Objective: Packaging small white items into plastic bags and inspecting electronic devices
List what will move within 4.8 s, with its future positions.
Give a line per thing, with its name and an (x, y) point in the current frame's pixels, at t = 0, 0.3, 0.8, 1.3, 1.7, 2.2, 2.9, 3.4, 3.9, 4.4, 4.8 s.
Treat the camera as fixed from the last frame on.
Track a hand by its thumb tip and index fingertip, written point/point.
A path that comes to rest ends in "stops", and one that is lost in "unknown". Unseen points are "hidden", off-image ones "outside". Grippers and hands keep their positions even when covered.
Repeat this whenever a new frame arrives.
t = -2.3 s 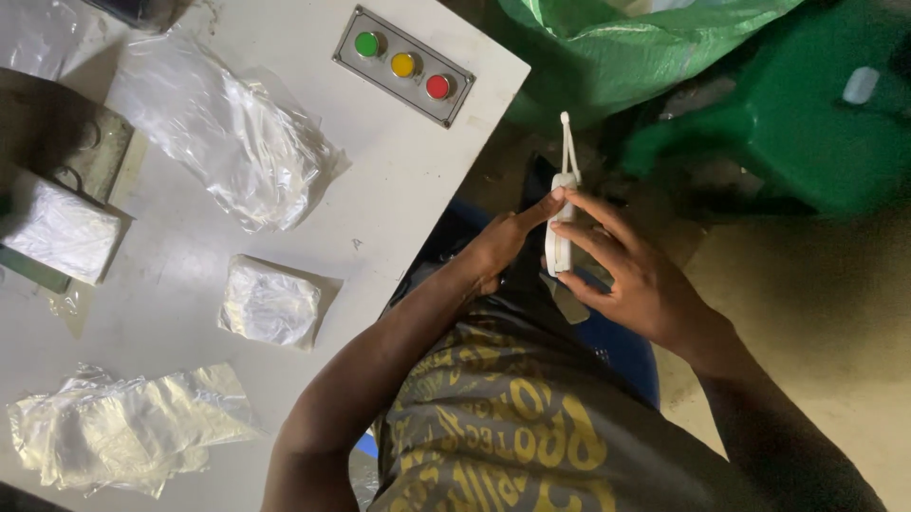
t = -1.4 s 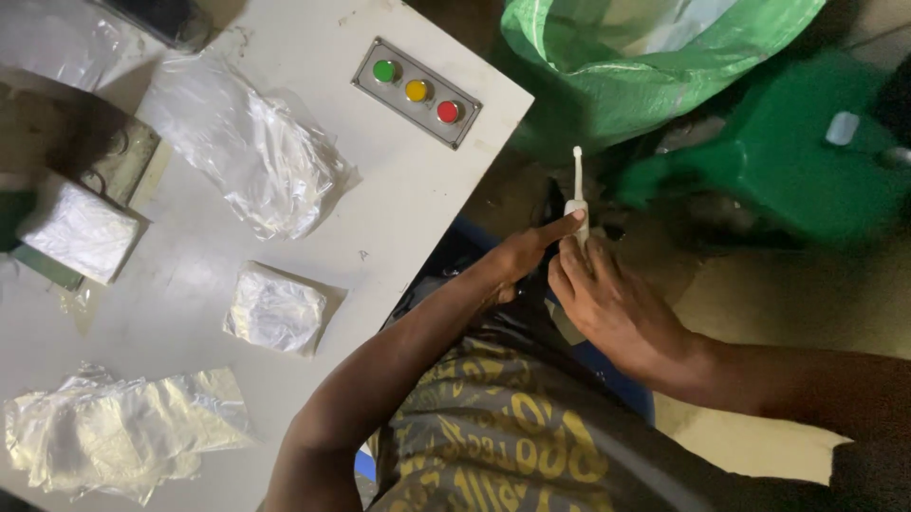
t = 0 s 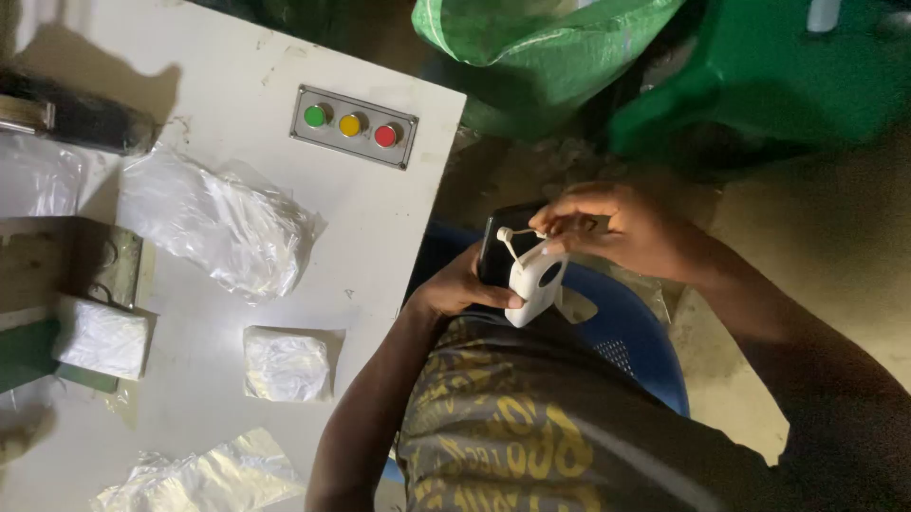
white power bank with built-in cables: (538, 283) (540, 283) (535, 285) (533, 292) (532, 296) (525, 307) (538, 299) (513, 303) (503, 306) (509, 304) (494, 304)
black smartphone: (507, 245) (510, 244) (515, 244) (510, 256) (512, 259) (513, 261) (508, 262) (485, 269) (474, 274) stops
left hand: (527, 305)/(535, 249) (528, 309)/(540, 249) (531, 308)/(541, 246) (522, 317)/(539, 258) (521, 321)/(540, 262) (520, 319)/(534, 267) (512, 321)/(533, 253) (486, 324)/(509, 268) (476, 340)/(511, 257) (483, 338)/(515, 251) (481, 333)/(509, 259)
right hand: (547, 238)/(539, 229) (555, 239)/(551, 232) (553, 257)/(545, 235) (555, 263)/(559, 252) (552, 276)/(551, 267) (549, 300)/(548, 286) (578, 227)/(566, 213) (443, 175)/(419, 184) (426, 157)/(390, 155) (518, 271)/(498, 222) (526, 308)/(505, 292)

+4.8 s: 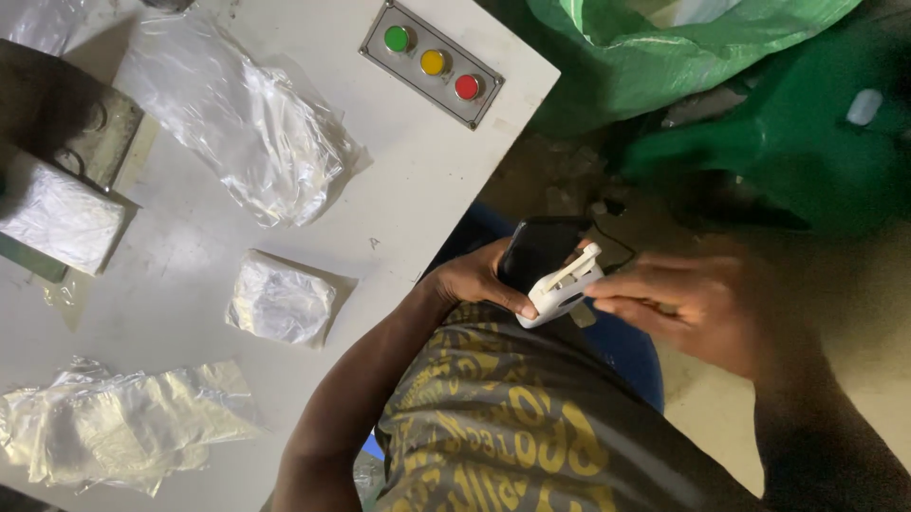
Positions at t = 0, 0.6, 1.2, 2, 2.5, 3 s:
white power bank with built-in cables: (561, 292) (553, 301) (564, 292) (568, 285) (636, 237) (823, 213)
black smartphone: (539, 252) (545, 260) (547, 246) (546, 240) (612, 206) (597, 174)
left hand: (532, 316)/(572, 249) (541, 319)/(571, 267) (542, 309)/(569, 255) (542, 305)/(572, 243) (642, 266)/(634, 202) (624, 177)/(630, 165)
right hand: (609, 305)/(594, 284) (572, 301)/(562, 294) (603, 266)/(602, 256) (615, 264)/(610, 258) (594, 270)/(633, 227) (807, 221)/(831, 200)

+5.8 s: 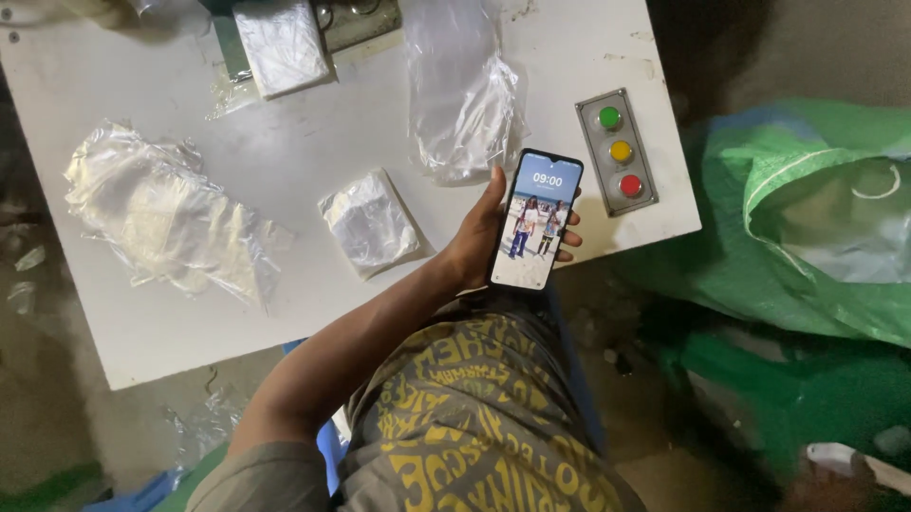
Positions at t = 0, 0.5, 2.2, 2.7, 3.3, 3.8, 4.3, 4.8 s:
white power bank with built-in cables: (840, 461) (764, 377) (732, 323) (724, 321) (723, 337) (719, 345) (712, 350) (708, 349)
black smartphone: (535, 219) (535, 162) stops
left hand: (499, 164)/(576, 201) (560, 164)/(524, 135) (712, 327)/(724, 322) (683, 346)/(714, 310) (705, 349)/(712, 319) (717, 329)/(744, 301) (742, 319)/(761, 323) (738, 320)/(734, 301)
right hand: (828, 463)/(859, 459) (775, 400)/(770, 357) (704, 323)/(721, 314) (721, 317)/(734, 313) (760, 341)/(771, 317) (753, 353)/(774, 324) (745, 346)/(755, 315) (739, 337)/(746, 309)

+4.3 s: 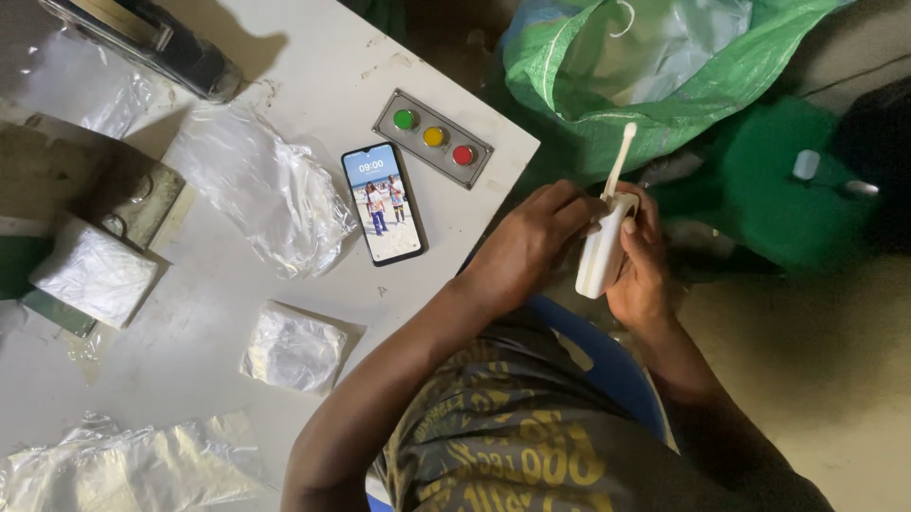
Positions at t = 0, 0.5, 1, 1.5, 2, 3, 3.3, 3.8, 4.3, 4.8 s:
white power bank with built-in cables: (605, 247) (599, 252) (595, 245) (619, 213) (625, 208) (633, 203) (632, 217) (607, 253) (573, 254) (472, 289)
left hand: (593, 219)/(607, 212) (591, 223)/(578, 211) (565, 220)/(562, 208) (617, 256)/(610, 188) (620, 248)/(612, 182) (583, 230)/(573, 186) (614, 254)/(599, 198) (601, 248)/(596, 197) (543, 221)/(534, 205) (449, 265)/(477, 240)
right hand: (630, 221)/(623, 190) (616, 223)/(610, 193) (617, 213)/(600, 202) (638, 196)/(618, 199) (640, 191)/(621, 193) (657, 190)/(663, 187) (650, 201)/(673, 186) (601, 252)/(638, 204) (585, 237)/(591, 225) (509, 323)/(508, 259)

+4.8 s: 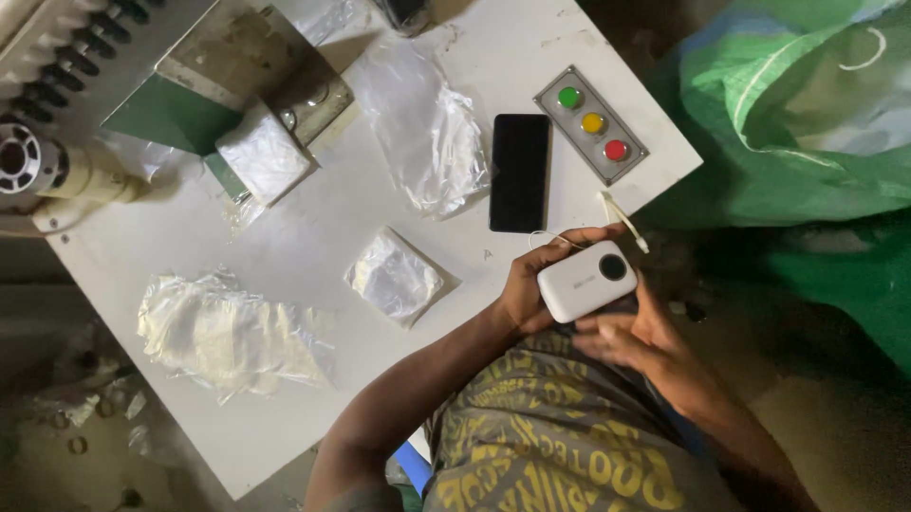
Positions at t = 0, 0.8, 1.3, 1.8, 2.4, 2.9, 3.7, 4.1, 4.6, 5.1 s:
white power bank with built-in cables: (587, 280) (537, 319) (564, 284) (571, 309) (592, 312) (594, 333) (609, 344) (617, 350) (621, 334) (662, 334)
black smartphone: (520, 174) (520, 174) (520, 174) (524, 167) (534, 170) (559, 158) (564, 167) (566, 168) (609, 174) (690, 169)
left hand: (573, 250)/(610, 235) (533, 292)/(558, 281) (561, 272)/(544, 261) (537, 210)/(504, 198) (553, 220)/(506, 174) (583, 153)/(570, 189) (615, 182)/(562, 189) (634, 206)/(565, 187) (603, 219)/(567, 200) (272, 157)/(217, 176)
right hand: (611, 327)/(628, 265) (578, 248)/(567, 261) (577, 232)/(567, 251) (588, 236)/(572, 248) (610, 243)/(598, 234) (595, 256)/(588, 280) (590, 260)/(592, 287) (605, 268)/(614, 291) (634, 259)/(627, 261) (694, 246)/(687, 296)

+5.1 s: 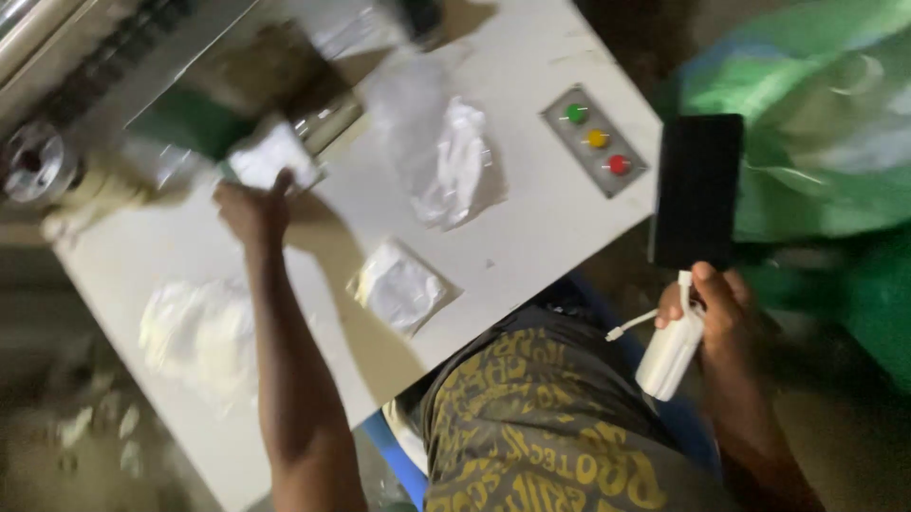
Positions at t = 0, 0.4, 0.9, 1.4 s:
white power bank with built-in cables: (669, 354) (771, 390) (794, 421) (829, 401)
black smartphone: (696, 192) (848, 226) (844, 268) (902, 274)
folded white stack of plastic bags: (273, 158) (283, 145) (819, 244) (910, 265)
left hand: (287, 171)/(231, 188) (303, 165)/(272, 173) (828, 251)/(808, 245) (895, 266)/(850, 270)
right hand: (701, 267)/(694, 317) (821, 308)/(786, 352) (824, 346)/(806, 350) (910, 337)/(854, 333)

